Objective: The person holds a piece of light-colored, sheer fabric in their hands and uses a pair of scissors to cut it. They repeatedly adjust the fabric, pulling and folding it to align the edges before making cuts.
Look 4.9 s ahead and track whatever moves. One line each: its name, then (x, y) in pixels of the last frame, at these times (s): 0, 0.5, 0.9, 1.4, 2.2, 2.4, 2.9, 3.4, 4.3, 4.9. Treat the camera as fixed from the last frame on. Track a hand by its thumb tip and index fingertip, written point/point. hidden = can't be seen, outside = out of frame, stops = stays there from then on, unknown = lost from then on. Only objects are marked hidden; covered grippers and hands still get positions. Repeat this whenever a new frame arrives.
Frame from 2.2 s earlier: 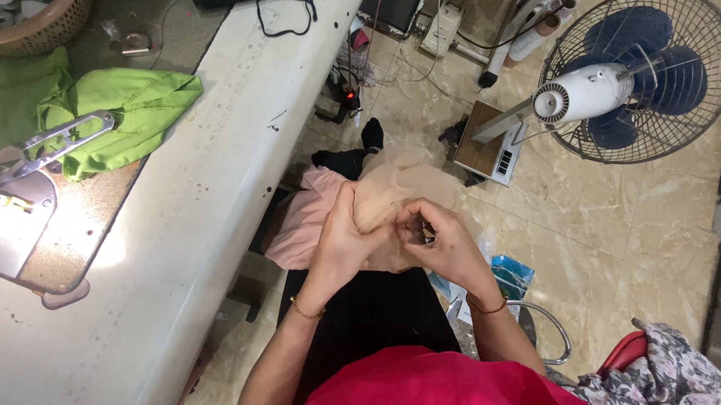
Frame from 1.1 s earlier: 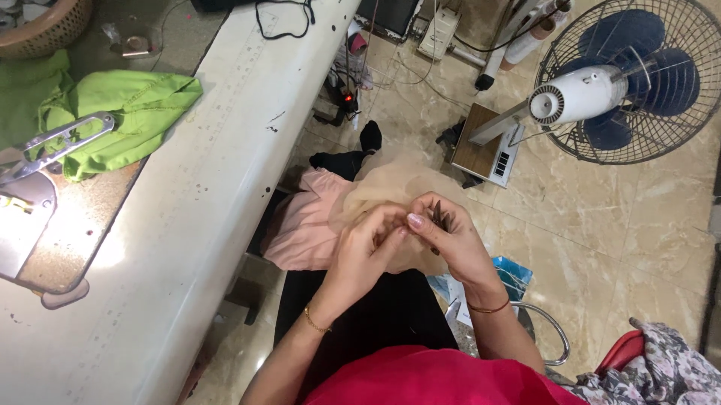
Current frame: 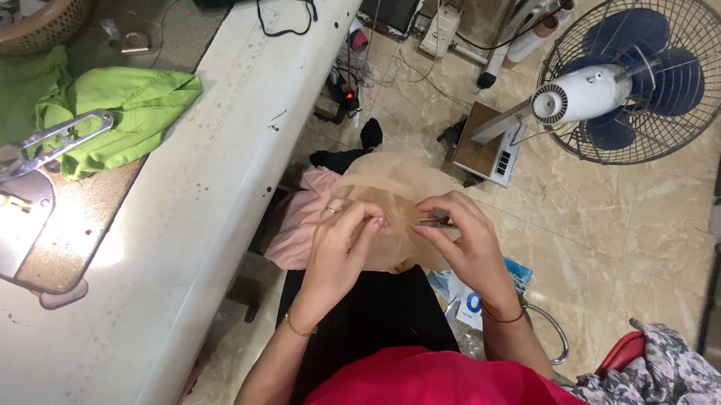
small red-handled thread snips: (435, 223) (410, 218) (406, 219) (405, 222) (392, 213) (392, 214) (445, 194) (432, 201) (450, 214) (446, 220)
left hand: (379, 218)/(378, 219) (378, 212)/(379, 218) (379, 211)/(380, 217) (382, 205)/(384, 210) (370, 197)/(373, 199) (373, 198)/(373, 198) (362, 196)/(364, 199) (364, 218)/(355, 198) (394, 243)/(397, 229) (364, 200)/(390, 226)
right hand: (418, 228)/(424, 207) (409, 220)/(406, 208) (407, 222)/(402, 212) (404, 226)/(399, 214) (407, 213)/(404, 209) (405, 215)/(403, 213) (412, 186)/(417, 163) (420, 199)/(410, 183) (440, 208)/(441, 196) (438, 213)/(434, 201)

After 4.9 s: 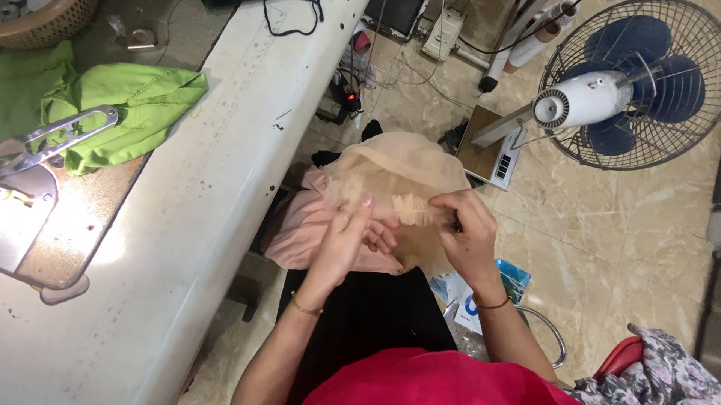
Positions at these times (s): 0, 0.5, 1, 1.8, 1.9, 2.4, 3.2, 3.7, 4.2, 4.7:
peach tulle garment with pink lining: (381, 202) (380, 198) (373, 200) (371, 208) (373, 208) (379, 201) (371, 211) (368, 209) (374, 213) (354, 201)
small red-handled thread snips: (447, 220) (439, 220) (454, 204) (434, 227) (434, 238) (409, 265) hidden hidden hidden (410, 234)
left hand: (366, 199)/(391, 226) (387, 207)/(399, 206) (380, 207)/(389, 210) (369, 307)/(363, 262) (367, 282)/(376, 253) (347, 206)/(383, 197) (330, 208)/(361, 198) (348, 218)/(367, 211) (367, 224)/(377, 211) (351, 199)/(348, 176)
right hand: (440, 214)/(436, 202) (430, 212)/(424, 197) (435, 203)/(429, 184) (418, 230)/(418, 225) (416, 248)/(415, 238) (400, 278)/(386, 236) (435, 330)/(407, 312) unknown

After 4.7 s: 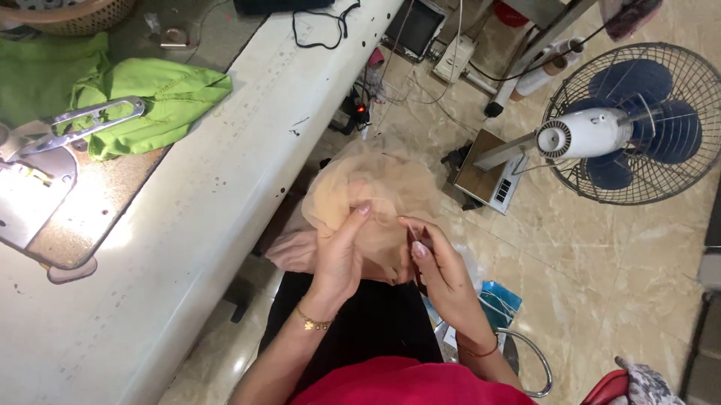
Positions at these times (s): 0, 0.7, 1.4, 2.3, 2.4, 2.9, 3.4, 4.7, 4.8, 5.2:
small red-handled thread snips: (417, 247) (402, 225) stops
left hand: (363, 207)/(361, 185) (379, 215)/(378, 198) (379, 217)/(379, 199) (383, 217)/(383, 201) stops
right hand: (414, 247)/(401, 222) (397, 227)/(395, 199) (397, 229)/(397, 201) (400, 228)/(399, 199) stops

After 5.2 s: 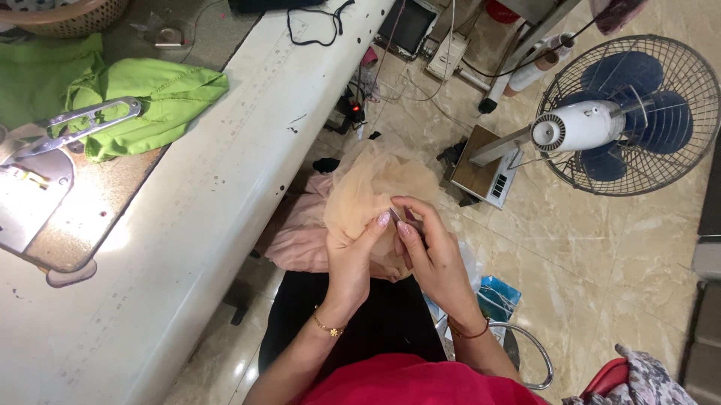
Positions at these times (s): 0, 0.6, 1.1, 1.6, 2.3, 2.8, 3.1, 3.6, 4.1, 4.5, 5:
small red-handled thread snips: (403, 225) (403, 225) (404, 225) (404, 223) (405, 222) (409, 228) (414, 240) (406, 229) (410, 240) (408, 235) (409, 234)

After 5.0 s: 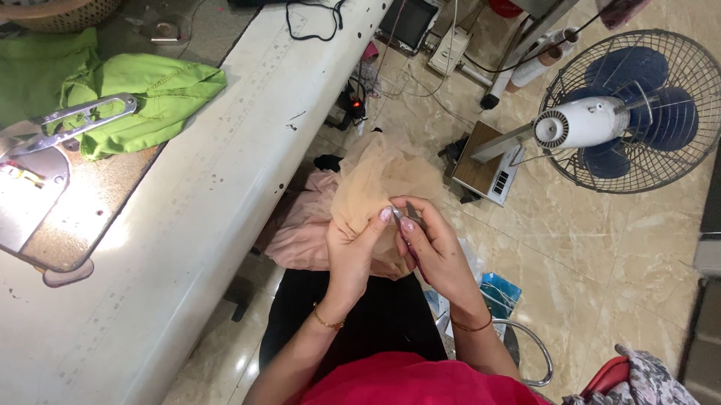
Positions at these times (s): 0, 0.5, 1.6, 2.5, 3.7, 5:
small red-handled thread snips: (409, 232) (410, 227) (443, 218) (431, 220) (433, 220) (398, 219)
left hand: (383, 212)/(384, 203) (386, 214)/(386, 203) (371, 214)/(370, 199) (348, 209)/(362, 193) (373, 214)/(374, 215) (378, 204)/(377, 205)
right hand: (405, 222)/(393, 204) (406, 222)/(395, 205) (430, 207)/(413, 193) (403, 214)/(407, 213) (415, 216)/(417, 200) (404, 224)/(393, 212)

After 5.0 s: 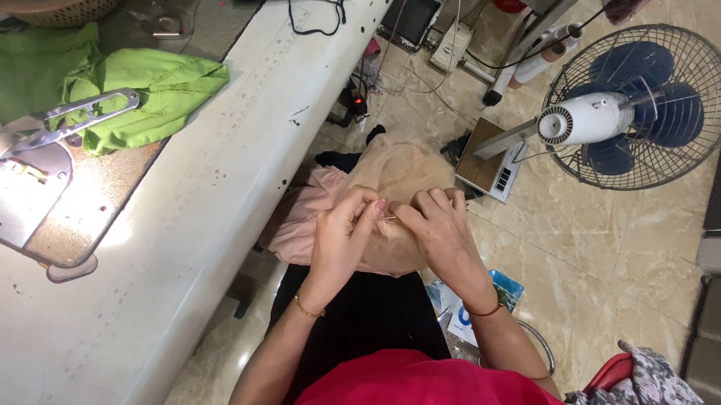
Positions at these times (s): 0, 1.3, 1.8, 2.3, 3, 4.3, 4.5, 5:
peach tulle garment with pink lining: (376, 208) (369, 208) (370, 209) (380, 208) (383, 209) (394, 206) stops
small red-handled thread snips: (401, 218) (422, 225) (426, 224) (458, 223) (463, 205) (503, 190) stops
right hand: (407, 223)/(396, 210) (399, 220)/(405, 213) (401, 219)/(408, 212) (429, 213)/(431, 206) (439, 194)/(426, 187) (477, 178)/(468, 164) (471, 183)/(464, 167) (474, 185)/(467, 168)

